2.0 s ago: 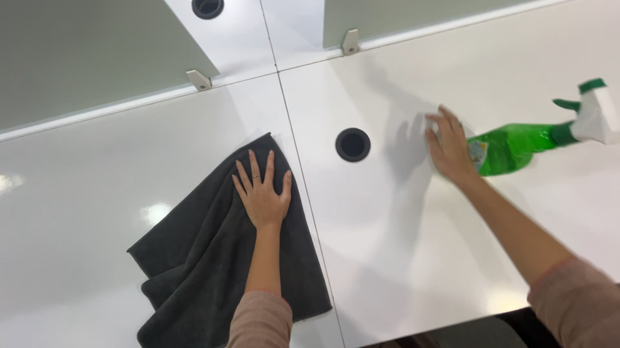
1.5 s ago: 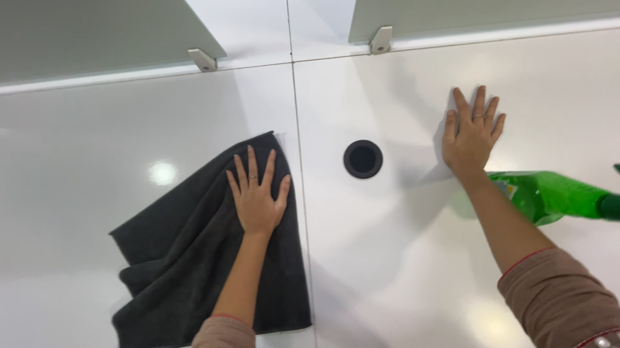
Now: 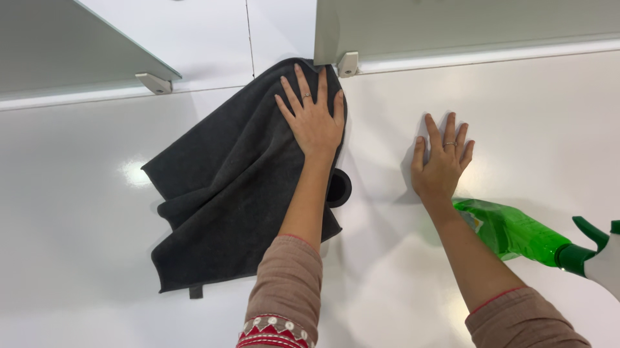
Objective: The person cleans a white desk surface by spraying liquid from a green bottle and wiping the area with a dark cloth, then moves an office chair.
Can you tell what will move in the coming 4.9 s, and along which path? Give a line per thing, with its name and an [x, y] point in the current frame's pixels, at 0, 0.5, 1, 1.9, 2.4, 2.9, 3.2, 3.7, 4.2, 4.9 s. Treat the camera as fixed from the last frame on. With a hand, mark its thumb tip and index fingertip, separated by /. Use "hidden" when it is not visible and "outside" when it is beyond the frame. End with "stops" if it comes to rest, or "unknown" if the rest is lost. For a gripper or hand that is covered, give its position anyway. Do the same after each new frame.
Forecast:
dark gray cloth: [250, 189] [256, 189] [239, 192] [255, 242] [298, 278] [289, 242] [282, 231] [298, 259] [304, 272] [297, 254]
left hand: [341, 93]/[323, 67] [355, 122]/[338, 93] [302, 117]/[290, 86] [319, 223]/[308, 196] [379, 252]/[369, 223] [353, 182]/[335, 158] [350, 180]/[336, 156] [370, 247]/[358, 224] [374, 273]/[362, 247] [360, 205]/[348, 182]
right hand: [420, 140]/[427, 117] [418, 140]/[425, 116] [417, 140]/[423, 117] [422, 151]/[429, 127] [420, 150]/[427, 127] [407, 135]/[414, 112] [404, 119]/[412, 97] [415, 131]/[404, 95] [409, 235]/[413, 212] [404, 246]/[408, 223]

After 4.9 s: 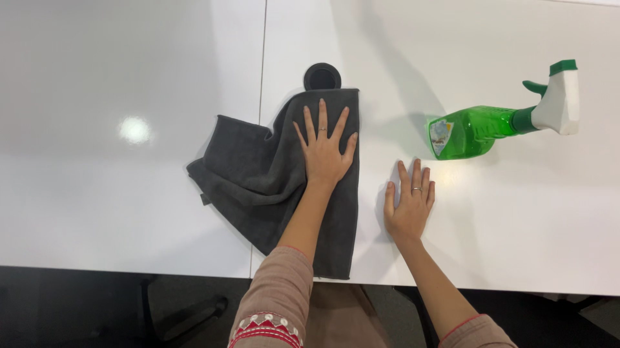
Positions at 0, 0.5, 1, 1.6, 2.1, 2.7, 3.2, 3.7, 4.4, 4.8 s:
dark gray cloth: [283, 182] [287, 186] [286, 204] [219, 187] [218, 182] [214, 199] stops
black office chair: hidden hidden hidden hidden [534, 328] [534, 328] [534, 328] [534, 328] [514, 280] [525, 275]
left hand: [355, 137]/[347, 109] [361, 187]/[351, 160] [348, 226]/[341, 196] [270, 190]/[256, 163] [269, 178]/[257, 151] [409, 200]/[406, 167] [536, 248]/[523, 224] outside/[605, 272] [567, 319]/[540, 297] [540, 310]/[517, 294]
right hand: [391, 185]/[400, 163] [396, 165]/[405, 144] [400, 164]/[409, 144] [404, 162]/[414, 142] [400, 159]/[409, 139] [495, 266]/[517, 253] outside outside outside outside

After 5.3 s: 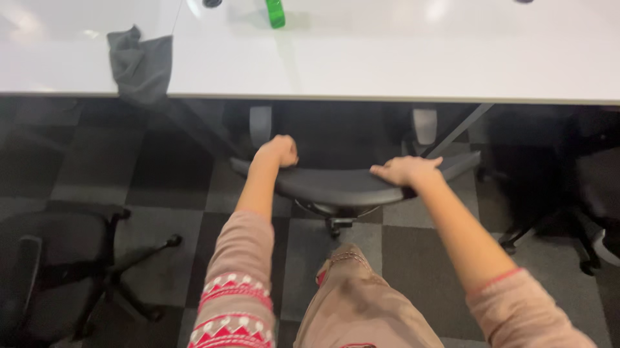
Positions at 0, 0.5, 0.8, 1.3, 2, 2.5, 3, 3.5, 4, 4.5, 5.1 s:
dark gray cloth: [141, 66] [141, 66] [141, 66] [141, 66] [141, 66] [141, 66] [141, 66] [141, 66] [141, 66] [114, 42] [110, 39]
black office chair: [347, 172] [345, 181] [347, 185] [325, 194] [312, 205] [340, 210] [368, 213] stops
left hand: [294, 159]/[293, 157] [305, 186]/[303, 181] [300, 192]/[298, 187] [272, 193]/[268, 188] [254, 195]/[251, 193] [165, 178]/[167, 178] [171, 199]/[172, 201] [170, 148]/[172, 151] [162, 70]/[162, 70] [145, 48]/[150, 33] [156, 42]/[166, 22]
right hand: [373, 170]/[385, 167] [375, 182]/[388, 173] [369, 189]/[382, 182] [326, 201]/[340, 198] [306, 213]/[324, 207] [280, 206]/[291, 188] [263, 178]/[269, 151] [237, 122]/[249, 97] [232, 66]/[250, 47] [244, 13]/[267, 2] outside

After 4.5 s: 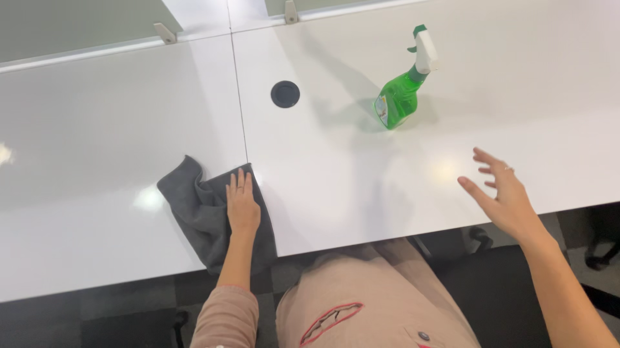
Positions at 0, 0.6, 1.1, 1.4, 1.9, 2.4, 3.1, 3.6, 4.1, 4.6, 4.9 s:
dark gray cloth: [218, 215] [209, 196] [212, 162] [209, 159] [195, 163] stops
green spray bottle: [403, 92] [403, 92] [382, 128] [379, 130] [379, 171] [423, 200] [404, 180] [382, 146] [379, 143] [386, 191] [398, 224]
left hand: [245, 197]/[247, 174] [258, 186]/[267, 158] [298, 153]/[282, 126] [300, 153]/[280, 124] [294, 146]/[279, 122] [294, 148]/[280, 122] [300, 158]/[299, 144] [280, 137]/[263, 120] stops
right hand: [461, 180]/[477, 150] [387, 121]/[408, 63] [361, 110]/[385, 85] [355, 110]/[366, 91] [353, 133]/[351, 114] [383, 165]/[382, 147] [368, 136]/[366, 122] [348, 93]/[349, 85] [349, 98]/[354, 92] [358, 151]/[361, 146] [367, 189]/[367, 178]

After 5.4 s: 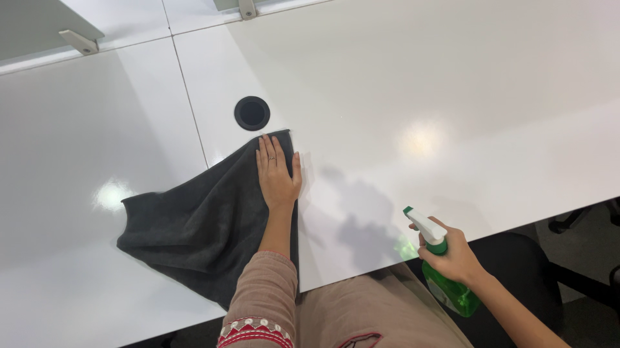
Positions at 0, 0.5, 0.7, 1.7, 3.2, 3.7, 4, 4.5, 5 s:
dark gray cloth: [215, 222] [215, 222] [215, 222] [215, 222] [215, 222] [215, 222] [215, 222] [215, 222] [144, 171]
green spray bottle: [445, 273] [433, 257] [438, 261] [449, 290] [508, 230] [538, 155] [546, 58] [536, 21] [512, 55]
left hand: [295, 154]/[272, 138] [294, 153]/[271, 136] [294, 152]/[271, 136] [287, 153]/[265, 136] [279, 122]/[258, 115] [269, 116]/[252, 113] [257, 113]/[244, 110] [243, 119]/[230, 109] [215, 145]/[218, 115]
right hand: [422, 250]/[413, 231] [425, 248]/[421, 224] [432, 251]/[431, 227] [433, 280]/[433, 269] [470, 203]/[474, 182] [512, 130]/[509, 109] [535, 42]/[540, 11] [521, 24]/outside [475, 84]/[505, 83]

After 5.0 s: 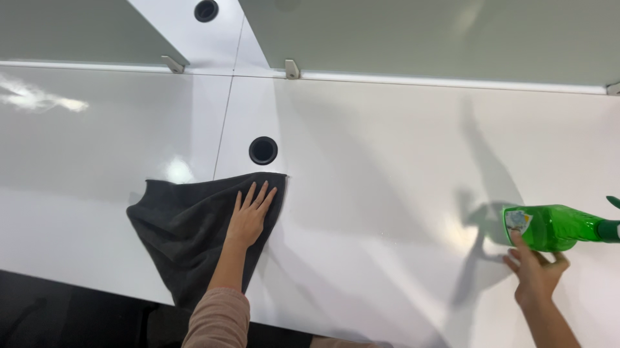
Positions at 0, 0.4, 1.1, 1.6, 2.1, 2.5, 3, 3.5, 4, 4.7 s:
dark gray cloth: [201, 235] [202, 219] [205, 190] [209, 146] [215, 145] [241, 137] [281, 128] [301, 131] [279, 130] [243, 133]
green spray bottle: [560, 227] [539, 196] [505, 173] stops
left hand: [261, 210]/[273, 188] [275, 200]/[282, 175] [271, 136]/[271, 113] [254, 76]/[251, 57] [270, 85]/[262, 64] [308, 85]/[300, 65] [358, 89]/[351, 67] [386, 98]/[387, 76] [323, 93]/[321, 71] [269, 91]/[260, 72]
right hand: [514, 240]/[549, 247] [509, 206]/[547, 206] [453, 113]/[473, 103] [440, 106]/[457, 98] [437, 104]/[451, 96] stops

